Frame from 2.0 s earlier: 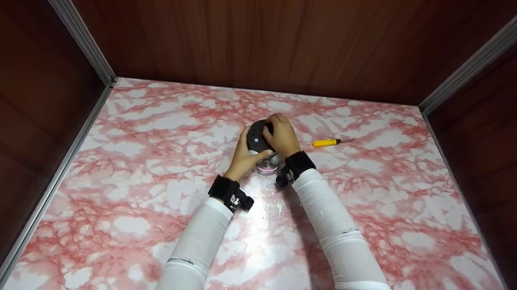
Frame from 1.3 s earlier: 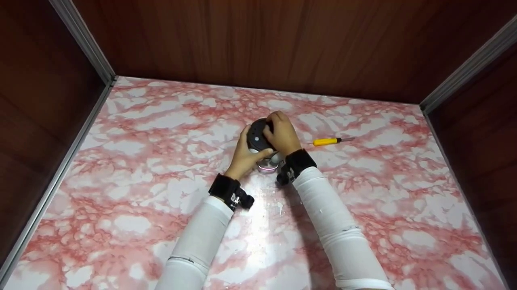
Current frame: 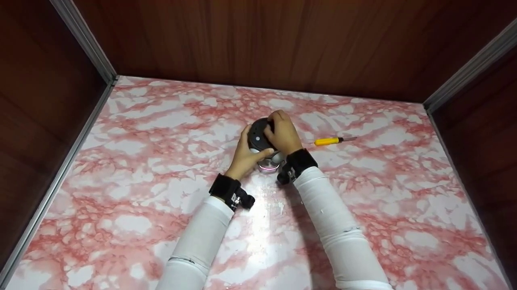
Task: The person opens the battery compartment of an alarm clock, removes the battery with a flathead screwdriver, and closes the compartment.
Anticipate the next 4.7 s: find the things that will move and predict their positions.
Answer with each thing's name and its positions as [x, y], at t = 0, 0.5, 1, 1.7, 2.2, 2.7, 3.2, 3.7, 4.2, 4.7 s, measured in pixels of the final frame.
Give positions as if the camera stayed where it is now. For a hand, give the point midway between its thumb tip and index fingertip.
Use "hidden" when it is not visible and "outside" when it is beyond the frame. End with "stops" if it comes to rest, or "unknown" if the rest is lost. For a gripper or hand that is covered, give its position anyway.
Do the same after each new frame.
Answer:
black battery cover: [269, 122] [269, 123] [269, 122] [268, 122] [267, 122] [267, 122] [268, 121] [268, 121] [275, 120] [289, 118]
right hand: [273, 121] [272, 120] [271, 119] [271, 120] [272, 120] [271, 121] [271, 122] [271, 121] [278, 118] [296, 119]

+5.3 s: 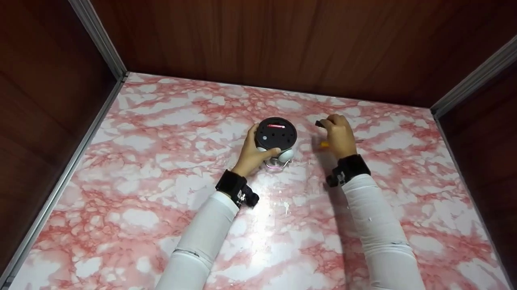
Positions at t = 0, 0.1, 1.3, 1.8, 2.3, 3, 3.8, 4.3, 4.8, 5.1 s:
black battery cover: [321, 124] [323, 124] [358, 137] [363, 144] [363, 148] stops
right hand: [329, 121] [332, 121] [359, 135] [363, 143] stops

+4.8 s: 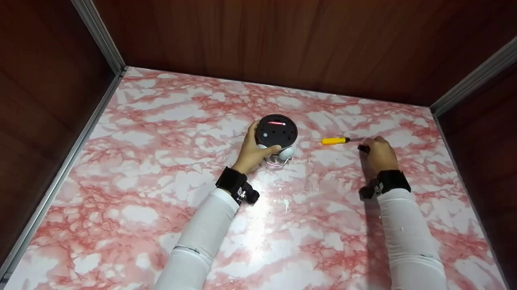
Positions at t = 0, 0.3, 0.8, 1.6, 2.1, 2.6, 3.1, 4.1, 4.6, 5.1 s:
yellow-handled screwdriver: [339, 140] [339, 140] [339, 140] [339, 140] [330, 141] [329, 142] [328, 142] [325, 139] [328, 125] [333, 134]
right hand: [366, 145] [366, 143] [360, 140] [337, 138] [328, 140] [327, 142] [328, 141] [323, 137] [328, 120] [342, 114]

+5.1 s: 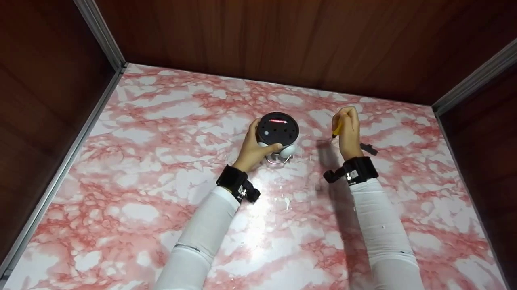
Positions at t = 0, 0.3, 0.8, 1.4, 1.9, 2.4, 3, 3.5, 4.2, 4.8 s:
yellow-handled screwdriver: [335, 133] [333, 128] [325, 120] [315, 118] [308, 117] [304, 117] [298, 117] [296, 114] [301, 115] [306, 117]
right hand: [344, 113] [350, 108] [354, 106] [338, 106] [329, 105] [324, 106] [308, 106] [306, 98] [319, 98] [331, 104]

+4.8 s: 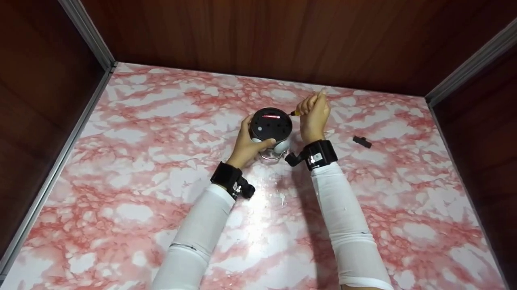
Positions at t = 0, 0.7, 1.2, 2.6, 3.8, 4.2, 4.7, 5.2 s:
yellow-handled screwdriver: [298, 112] [304, 116] [303, 115] [297, 112] [310, 111] [317, 114] [328, 116] [332, 118]
right hand: [323, 98] [331, 106] [329, 106] [327, 102] [340, 103] [346, 105] [352, 105] [345, 107]

